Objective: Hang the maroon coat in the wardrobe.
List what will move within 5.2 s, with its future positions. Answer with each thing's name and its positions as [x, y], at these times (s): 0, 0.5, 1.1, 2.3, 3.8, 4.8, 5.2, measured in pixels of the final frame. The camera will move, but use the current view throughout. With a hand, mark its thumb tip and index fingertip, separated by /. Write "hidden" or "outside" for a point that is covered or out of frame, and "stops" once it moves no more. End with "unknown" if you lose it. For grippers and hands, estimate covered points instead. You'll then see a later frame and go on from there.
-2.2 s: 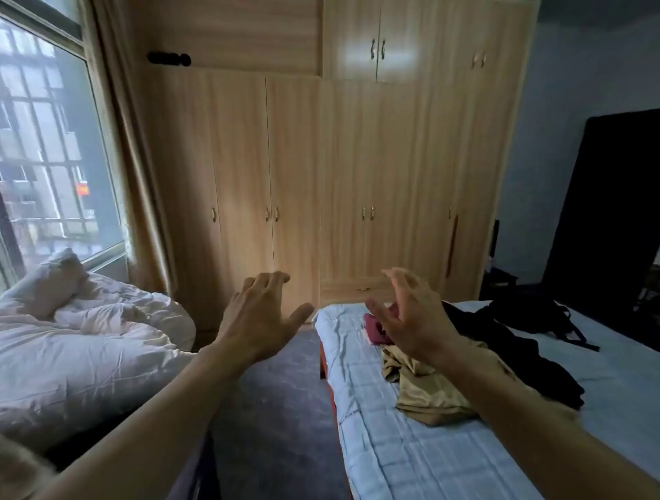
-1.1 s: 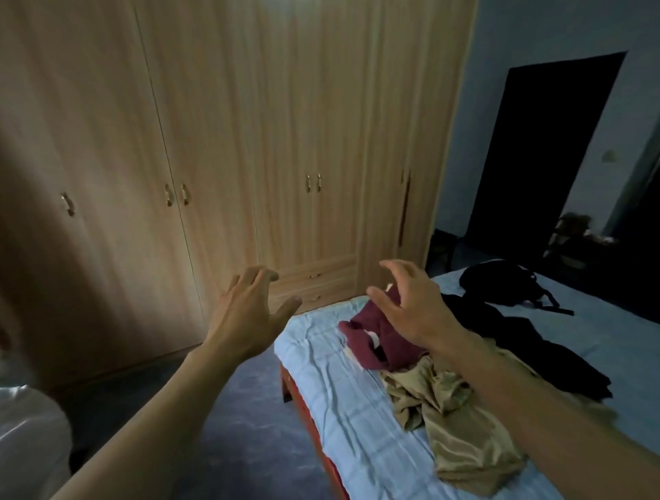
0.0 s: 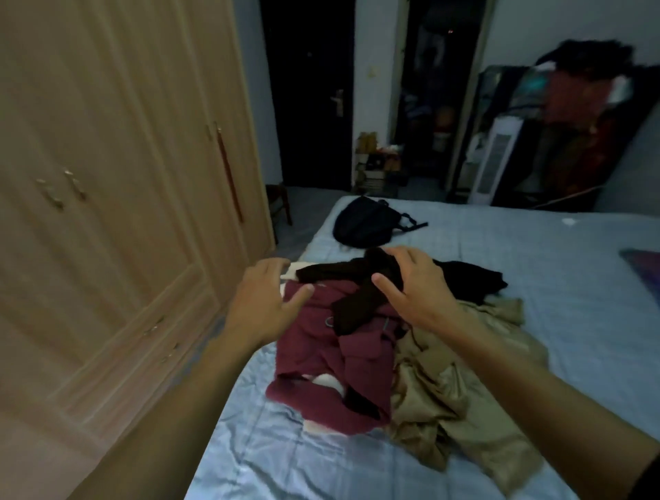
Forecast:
maroon coat on teal hanger: [335, 361] [335, 361] [335, 361] [335, 361] [349, 334] [350, 267] [371, 271]
left hand: [312, 284]/[290, 270] [351, 277]/[345, 257] [365, 282]/[358, 269] [355, 324]/[344, 318] [352, 336]/[341, 333] [322, 263]/[319, 246] [286, 217]/[291, 193]
right hand: [374, 273]/[387, 250] [424, 294]/[447, 280] [411, 284]/[423, 278] [377, 304]/[376, 293] [374, 315]/[362, 312] [376, 243]/[376, 240] [385, 195]/[387, 186]

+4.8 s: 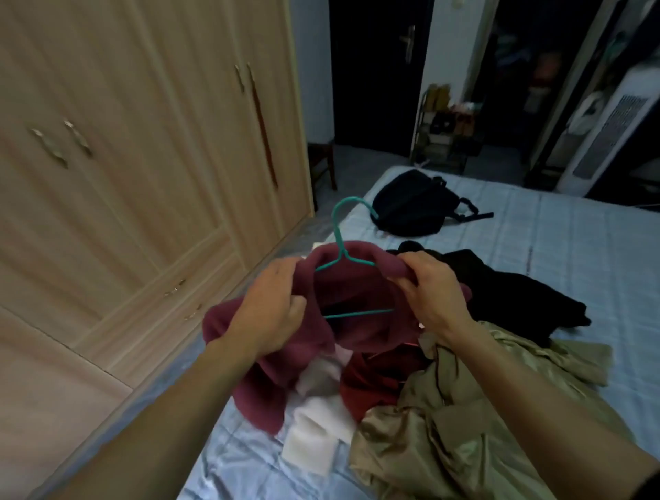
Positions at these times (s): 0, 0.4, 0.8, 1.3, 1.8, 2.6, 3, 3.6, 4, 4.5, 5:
maroon coat on teal hanger: [325, 325] [287, 387] outside outside outside outside outside outside outside outside outside
wooden wardrobe door: [41, 402] [41, 402] [41, 402] [41, 402] [41, 402] [41, 402] [41, 402] outside outside outside outside
left hand: [297, 297]/[301, 267] [171, 266]/[181, 221] unknown
right hand: [388, 271]/[391, 265] [373, 244]/[388, 219] unknown

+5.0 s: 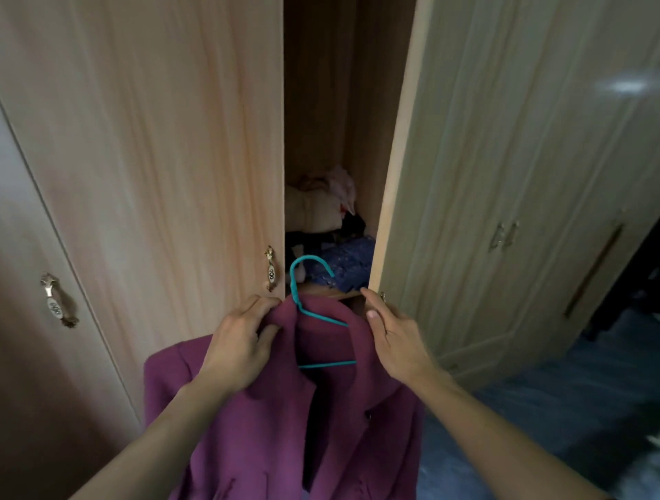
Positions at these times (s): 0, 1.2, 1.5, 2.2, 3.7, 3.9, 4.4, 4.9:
maroon coat on teal hanger: [299, 418] [419, 391] [414, 364] [361, 253] [405, 130] [404, 101] [390, 23] outside
wooden wardrobe door: [418, 206] [563, 179] [579, 123] stops
left hand: [277, 326]/[280, 309] [416, 292]/[416, 267] [412, 274]/[415, 249] [374, 157]/[379, 154] [389, 61]/[394, 39] [381, 22]/[389, 6] outside outside
right hand: [371, 312]/[364, 288] [528, 311]/[540, 285] [490, 280]/[489, 248] [414, 159]/[401, 141] [437, 60]/[434, 65] [433, 30]/[433, 35] outside outside

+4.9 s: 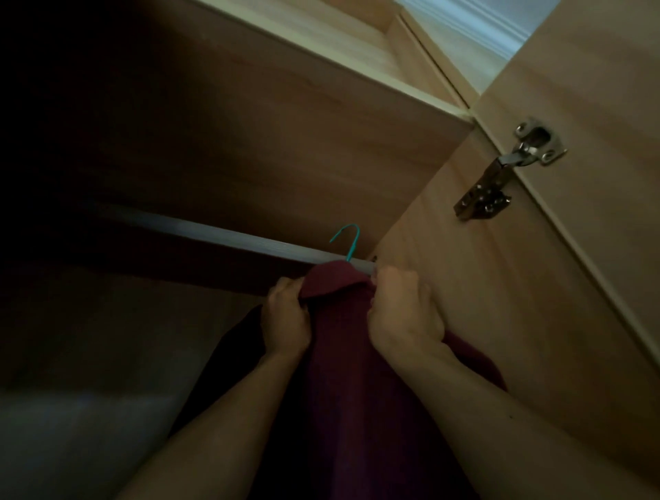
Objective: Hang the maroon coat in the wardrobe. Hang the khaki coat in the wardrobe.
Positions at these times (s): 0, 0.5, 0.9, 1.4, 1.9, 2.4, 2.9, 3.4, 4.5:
maroon coat on teal hanger: [345, 397] [363, 431] [397, 488] outside stops
left hand: [300, 295]/[315, 284] [316, 339]/[326, 316] [334, 359]/[319, 331] outside unknown
right hand: [383, 290]/[376, 272] [375, 322]/[369, 308] [370, 374]/[386, 307] outside/[439, 479] unknown

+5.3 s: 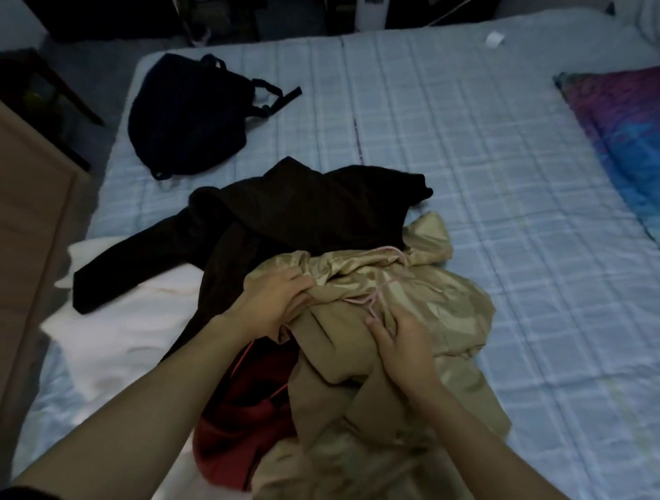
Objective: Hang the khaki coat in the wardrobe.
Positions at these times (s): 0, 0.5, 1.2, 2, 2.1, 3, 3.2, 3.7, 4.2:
khaki coat on pink hanger: [376, 356] outside hidden hidden hidden hidden hidden hidden hidden
left hand: [312, 295]/[312, 292] [123, 483]/[158, 409] unknown
right hand: [367, 317]/[376, 329] [464, 437]/[413, 391] unknown

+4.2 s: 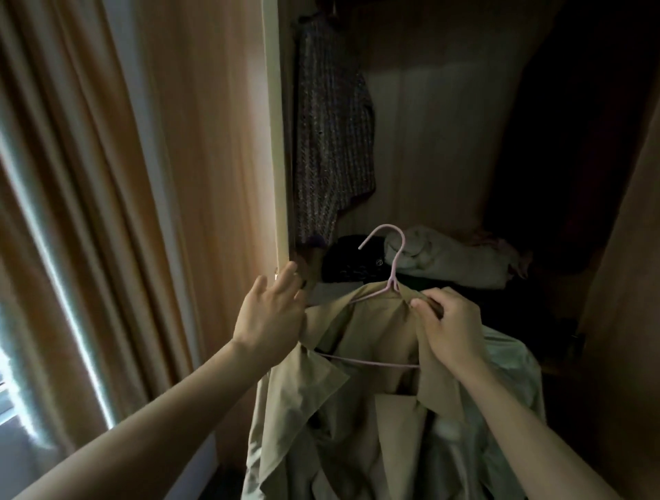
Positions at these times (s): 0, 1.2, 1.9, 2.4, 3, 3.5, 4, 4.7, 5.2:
khaki coat on pink hanger: [387, 407] [378, 353] [376, 278] [360, 214] [365, 135] [347, 87] [335, 79] [333, 108] [344, 150]
wooden wardrobe door: [273, 196] [218, 211] stops
left hand: [300, 313]/[303, 283] [380, 275]/[380, 279] [375, 209]/[377, 214] [343, 152]/[349, 155] [356, 72]/[358, 66] [345, 29]/[345, 26] [344, 24]/[342, 22] [357, 72]/[345, 40] [368, 115]/[356, 95]
right hand: [415, 301]/[416, 306] [411, 247]/[416, 263] [393, 191]/[389, 183] [408, 150]/[403, 145] [411, 76]/[414, 76] [388, 26]/[390, 26] [371, 26]/[372, 22] [368, 70]/[375, 56] [390, 112]/[396, 102]

